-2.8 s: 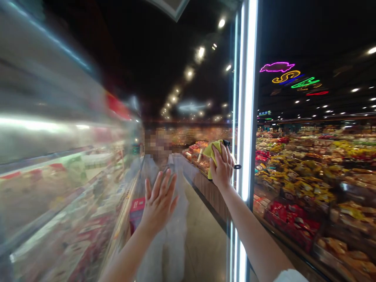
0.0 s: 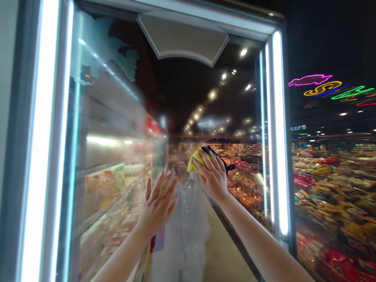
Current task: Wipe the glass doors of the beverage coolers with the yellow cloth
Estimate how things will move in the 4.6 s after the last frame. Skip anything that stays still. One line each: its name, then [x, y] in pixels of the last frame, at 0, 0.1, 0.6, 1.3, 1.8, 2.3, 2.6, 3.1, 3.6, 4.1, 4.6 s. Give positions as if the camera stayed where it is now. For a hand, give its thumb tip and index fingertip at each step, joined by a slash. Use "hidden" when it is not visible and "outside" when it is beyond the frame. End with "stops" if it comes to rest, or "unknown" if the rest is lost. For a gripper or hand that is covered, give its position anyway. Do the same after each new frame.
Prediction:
yellow cloth with black trim: [200, 159] [204, 166] [177, 170] [147, 156] [121, 160] [75, 162] [68, 181] [65, 159] [104, 143] [155, 137] [187, 143]
silver-framed glass cooler door: [173, 223] [174, 225] [176, 239] [165, 248] [156, 251] [147, 253] [140, 259] [137, 255] [144, 255] [140, 244] [141, 237]
left hand: [176, 197]/[178, 179] [170, 198]/[171, 180] [143, 203]/[141, 183] [99, 212]/[87, 191] [75, 218]/[68, 194] [56, 227]/[55, 202] [44, 233]/[44, 207] [44, 217]/[41, 190] [80, 199]/[72, 176] [118, 188]/[114, 168] [143, 184]/[137, 164]
right hand: [201, 169]/[196, 159] [204, 175]/[198, 165] [177, 178]/[170, 168] [143, 168]/[137, 157] [116, 170]/[110, 162] [69, 177]/[62, 172] [58, 193]/[55, 193] [60, 174]/[55, 171] [106, 158]/[100, 147] [152, 150]/[149, 138] [183, 152]/[184, 139]

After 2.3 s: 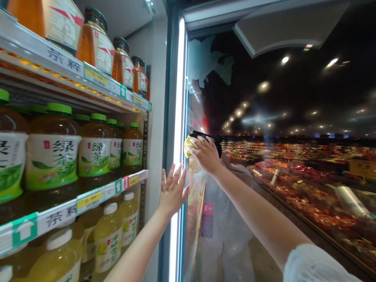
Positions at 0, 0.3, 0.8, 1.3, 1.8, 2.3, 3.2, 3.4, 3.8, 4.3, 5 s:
yellow cloth with black trim: [194, 144] [190, 158] [189, 142] [214, 131] [255, 125] [288, 131] [351, 127] [347, 135] outside outside [363, 108]
silver-framed glass cooler door: [264, 223] [263, 226] [263, 221] [271, 222] [265, 213] [263, 208] [279, 197] [289, 193] [313, 193] [334, 198] [325, 211]
left hand: [189, 186]/[188, 170] [185, 188]/[185, 171] [186, 178]/[187, 160] [203, 171]/[203, 153] [227, 167]/[230, 150] [246, 166]/[249, 148] [286, 168]/[296, 148] [301, 170]/[315, 150] [332, 171]/[355, 150] [355, 175]/outside [320, 161]/[335, 140]
right hand: [193, 154]/[187, 151] [187, 164]/[184, 164] [189, 152]/[184, 150] [216, 142]/[210, 134] [252, 138]/[248, 126] [283, 141]/[282, 128] [346, 138]/[345, 122] [351, 142]/[345, 127] outside outside [363, 122]/[357, 108]

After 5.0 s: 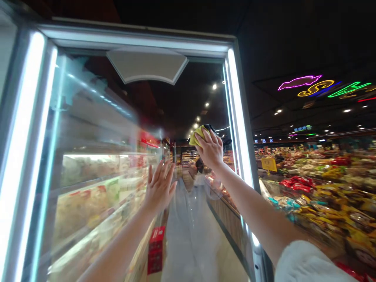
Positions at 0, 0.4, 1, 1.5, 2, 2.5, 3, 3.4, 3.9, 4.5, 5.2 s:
yellow cloth with black trim: [199, 136] [190, 134] [153, 151] [124, 155] [87, 153] [51, 161] [41, 165] [8, 168] [18, 114] [7, 180] [38, 163]
silver-framed glass cooler door: [147, 235] [139, 245] [135, 250] [126, 258] [121, 253] [110, 250] [104, 253] [96, 247] [86, 238] [105, 250] [99, 252]
left hand: [175, 181]/[175, 163] [158, 182]/[158, 164] [125, 182]/[124, 164] [92, 188]/[89, 168] [65, 195]/[64, 175] [36, 208]/[39, 187] [25, 223]/[32, 201] [6, 228]/[9, 205] [5, 213]/[10, 193] outside/[3, 226] [11, 233]/[22, 209]
right hand: [200, 146]/[198, 136] [191, 145]/[187, 136] [155, 158]/[151, 150] [126, 161]/[120, 155] [88, 164]/[82, 157] [45, 172]/[38, 166] [30, 175]/[28, 175] [8, 177]/outside [7, 122]/[5, 118] outside [26, 172]/[28, 170]

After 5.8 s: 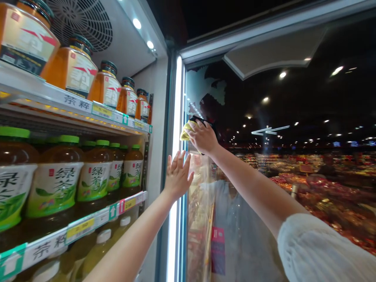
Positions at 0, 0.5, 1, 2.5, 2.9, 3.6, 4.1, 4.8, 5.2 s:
yellow cloth with black trim: [190, 129] [219, 113] [253, 109] outside outside outside outside outside outside
silver-framed glass cooler door: [261, 235] [273, 232] [282, 233] [271, 215] [276, 216] [287, 225] [287, 216] [285, 220] [285, 226]
left hand: [192, 171]/[191, 156] [211, 160]/[210, 143] [235, 158]/[233, 140] [324, 156]/[335, 132] [333, 156]/[342, 132] [369, 171]/outside outside outside outside
right hand: [192, 137]/[187, 130] [219, 123]/[216, 113] [250, 120]/[248, 107] outside outside outside outside outside outside

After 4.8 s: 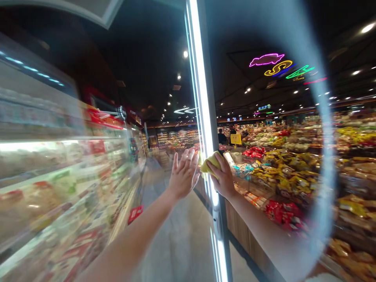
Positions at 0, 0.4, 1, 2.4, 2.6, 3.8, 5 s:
yellow cloth with black trim: [210, 164] [216, 135] [230, 172] hidden hidden hidden hidden
silver-framed glass cooler door: [120, 208] [117, 214] [105, 244] hidden hidden hidden hidden
left hand: [198, 174]/[200, 155] [206, 183]/[207, 163] [202, 229]/[203, 199] unknown
right hand: [212, 171]/[205, 160] [212, 137]/[212, 125] [226, 165]/[224, 162] unknown

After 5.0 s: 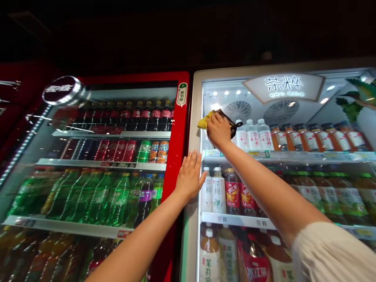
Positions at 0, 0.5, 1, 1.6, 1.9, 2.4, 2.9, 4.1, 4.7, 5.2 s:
yellow cloth with black trim: [210, 121] [211, 124] [225, 129] [242, 115] [255, 122] [258, 117] [283, 112] [343, 115] [350, 112] outside
left hand: [203, 172]/[201, 154] [206, 160]/[202, 145] [213, 158]/[210, 141] [233, 151]/[226, 135] [241, 151]/[233, 135] [253, 153]/[246, 137] [276, 150]/[267, 133] [314, 156]/[309, 137] [348, 154]/[341, 135] outside/[369, 138]
right hand: [206, 128]/[205, 120] [207, 131]/[205, 120] [218, 136]/[219, 125] [240, 125]/[236, 116] [250, 132]/[248, 121] [258, 125]/[252, 115] [285, 121]/[277, 111] [341, 120]/[338, 109] [354, 120]/[344, 108] outside/[367, 101]

